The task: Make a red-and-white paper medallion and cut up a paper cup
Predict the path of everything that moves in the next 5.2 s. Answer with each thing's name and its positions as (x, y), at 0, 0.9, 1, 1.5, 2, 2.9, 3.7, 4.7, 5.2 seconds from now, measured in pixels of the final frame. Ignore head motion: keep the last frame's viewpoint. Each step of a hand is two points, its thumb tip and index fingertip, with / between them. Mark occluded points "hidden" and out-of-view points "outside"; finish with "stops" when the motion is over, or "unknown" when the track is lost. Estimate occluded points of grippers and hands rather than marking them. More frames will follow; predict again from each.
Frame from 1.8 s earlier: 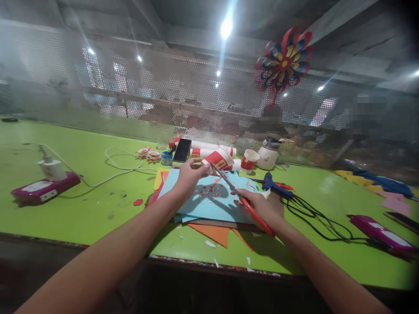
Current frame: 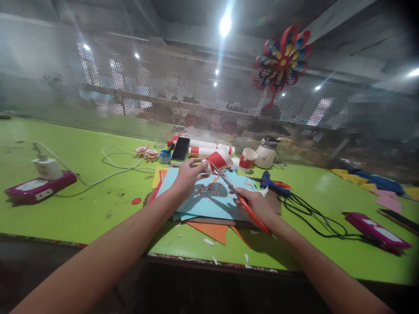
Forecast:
left hand: (210, 163)/(206, 161) (210, 165)/(208, 164) (209, 164)/(207, 164) (213, 166)/(208, 163) (212, 165)/(207, 162) (215, 165)/(209, 162) (216, 166)/(210, 160) (213, 168)/(208, 159) (216, 172)/(210, 161)

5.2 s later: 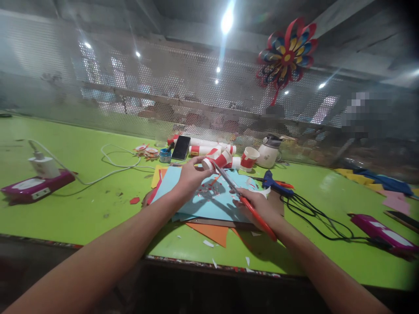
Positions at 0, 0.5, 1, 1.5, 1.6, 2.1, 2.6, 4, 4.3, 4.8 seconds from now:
red-and-white paper cup upper wall: (222, 158) (223, 160) (223, 167) (222, 167) (222, 167) (214, 174) (205, 180) stops
left hand: (216, 172)/(210, 160) (217, 173)/(210, 161) (215, 165)/(210, 160) (219, 171)/(211, 163) (219, 171)/(210, 164) (215, 167)/(209, 154) (206, 157)/(211, 154) (213, 161)/(210, 150) (214, 162)/(211, 150) (216, 163)/(213, 153)
right hand: (236, 201)/(228, 195) (236, 200)/(229, 197) (239, 201)/(230, 199) (238, 200)/(230, 197) (237, 200)/(230, 199) (241, 195)/(236, 189) (240, 193)/(234, 184) (238, 193)/(236, 193) stops

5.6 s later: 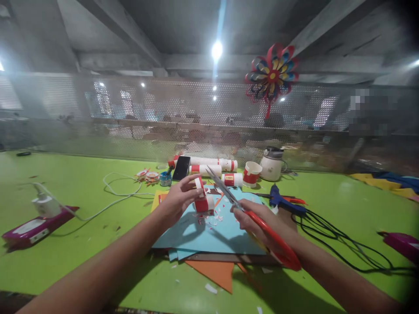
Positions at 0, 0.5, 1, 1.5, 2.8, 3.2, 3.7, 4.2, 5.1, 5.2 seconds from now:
red-handled scissors: (241, 208) (243, 224) (242, 226) (241, 227) (237, 230) stops
left hand: (204, 190)/(202, 176) (204, 199)/(199, 183) (201, 196)/(198, 180) (201, 194)/(198, 178) (199, 191)/(202, 182) (199, 192)/(201, 182) (200, 191)/(203, 183) (200, 192)/(197, 182) (203, 194)/(207, 189) (203, 194)/(207, 190)
right hand: (234, 212)/(240, 222) (233, 237)/(235, 226) (231, 235)/(233, 227) (230, 237)/(232, 230) (234, 235)/(231, 235) (235, 240)/(231, 237) (236, 241)/(235, 242) (238, 240)/(233, 237) (241, 242)/(236, 243) (241, 241)/(236, 242)

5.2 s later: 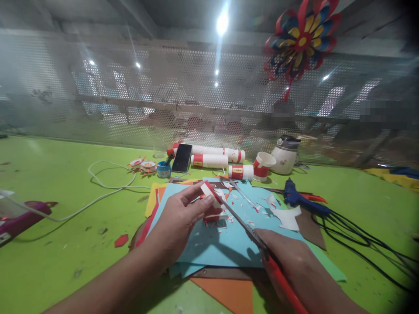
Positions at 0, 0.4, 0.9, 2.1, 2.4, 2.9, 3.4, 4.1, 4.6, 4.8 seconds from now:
left hand: (215, 195)/(219, 188) (211, 191)/(216, 184) (213, 193)/(217, 185) (212, 193)/(213, 184) (213, 192)/(212, 184) (211, 192)/(211, 181) (214, 194)/(211, 182) (209, 191)/(210, 181) (213, 194)/(210, 181) (214, 194)/(214, 183)
right hand: (262, 254)/(256, 255) (260, 253)/(251, 244) (258, 257)/(253, 255) (258, 255)/(253, 256) (260, 256)/(252, 254) (259, 256)/(254, 258) (259, 253)/(254, 256) (259, 253)/(252, 250) (260, 254)/(252, 256) (259, 256)/(250, 252)

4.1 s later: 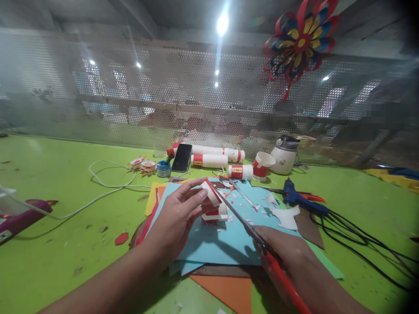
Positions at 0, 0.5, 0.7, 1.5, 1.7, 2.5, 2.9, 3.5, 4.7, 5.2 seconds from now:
right hand: (258, 251)/(251, 248) (258, 252)/(250, 254) (257, 253)/(248, 249) (260, 257)/(251, 256) (258, 254)/(247, 248) (264, 255)/(256, 253) (262, 256)/(253, 253) (260, 255)/(251, 249) (262, 256)/(251, 249) (261, 258)/(256, 260)

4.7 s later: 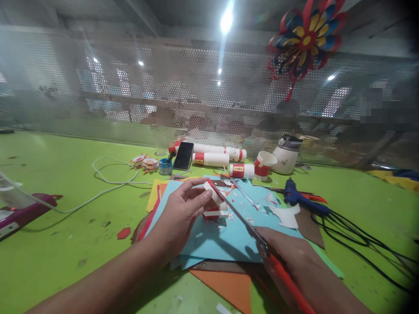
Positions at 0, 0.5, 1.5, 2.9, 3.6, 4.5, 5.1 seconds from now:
right hand: (262, 253)/(251, 246) (261, 255)/(256, 257) (262, 252)/(254, 250) (259, 254)/(253, 253) (257, 253)/(250, 245) (258, 254)/(255, 256) (261, 251)/(250, 247)

